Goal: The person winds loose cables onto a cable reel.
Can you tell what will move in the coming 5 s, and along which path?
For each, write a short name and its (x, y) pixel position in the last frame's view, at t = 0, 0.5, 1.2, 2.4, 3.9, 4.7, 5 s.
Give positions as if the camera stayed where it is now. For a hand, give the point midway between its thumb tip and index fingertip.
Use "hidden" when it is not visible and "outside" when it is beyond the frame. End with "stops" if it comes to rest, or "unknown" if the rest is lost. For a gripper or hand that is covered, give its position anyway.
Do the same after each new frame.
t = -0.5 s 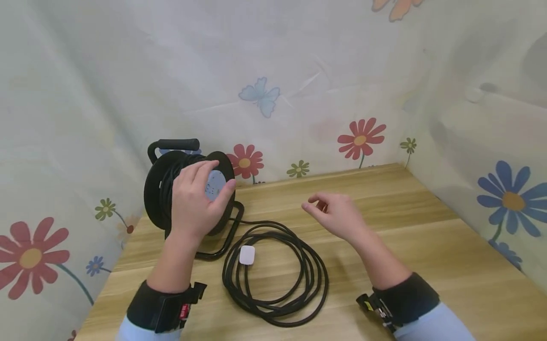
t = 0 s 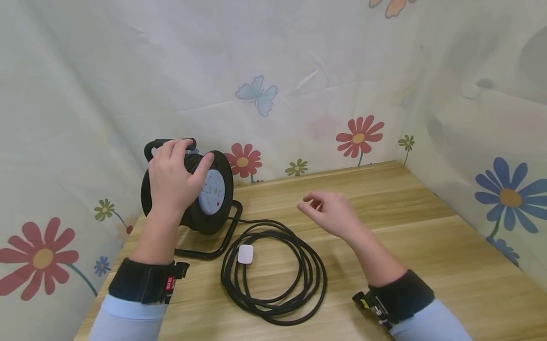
black cable reel: (192, 194) (192, 194) (192, 195) (185, 201) (189, 195) (191, 211) (189, 209)
left hand: (208, 150) (198, 138) (201, 138) (200, 141) (192, 147) (187, 155) (187, 152)
right hand: (304, 203) (296, 205) (283, 207) (277, 212) (268, 210) (272, 218) (270, 216)

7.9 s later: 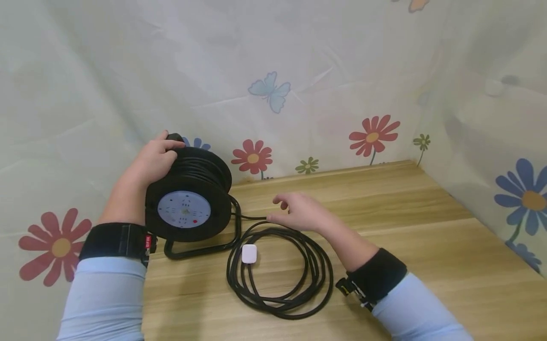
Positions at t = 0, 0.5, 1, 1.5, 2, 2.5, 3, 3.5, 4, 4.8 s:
black cable with white plug: (279, 269) (279, 269) (280, 268) (286, 266) (304, 257) (313, 246) (311, 234) stops
left hand: (186, 148) (187, 146) (188, 147) (188, 146) (188, 146) (188, 147) (187, 148) (187, 146) (173, 137) (149, 203)
right hand: (275, 209) (288, 227) (296, 235) (307, 235) (320, 227) (330, 217) (331, 209) (330, 206) (325, 195) (288, 181)

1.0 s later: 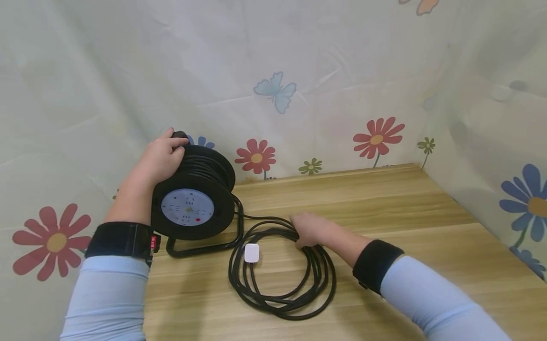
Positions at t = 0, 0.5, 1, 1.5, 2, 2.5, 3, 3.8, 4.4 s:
black cable with white plug: (282, 268) (288, 266) (306, 258) (316, 247) (314, 235) stops
left hand: (193, 145) (193, 144) (193, 144) (193, 145) (192, 146) (192, 144) (179, 135) (153, 200) (163, 220)
right hand: (299, 235) (309, 236) (322, 228) (333, 218) (334, 210) (333, 207) (329, 196) (291, 182) (265, 199)

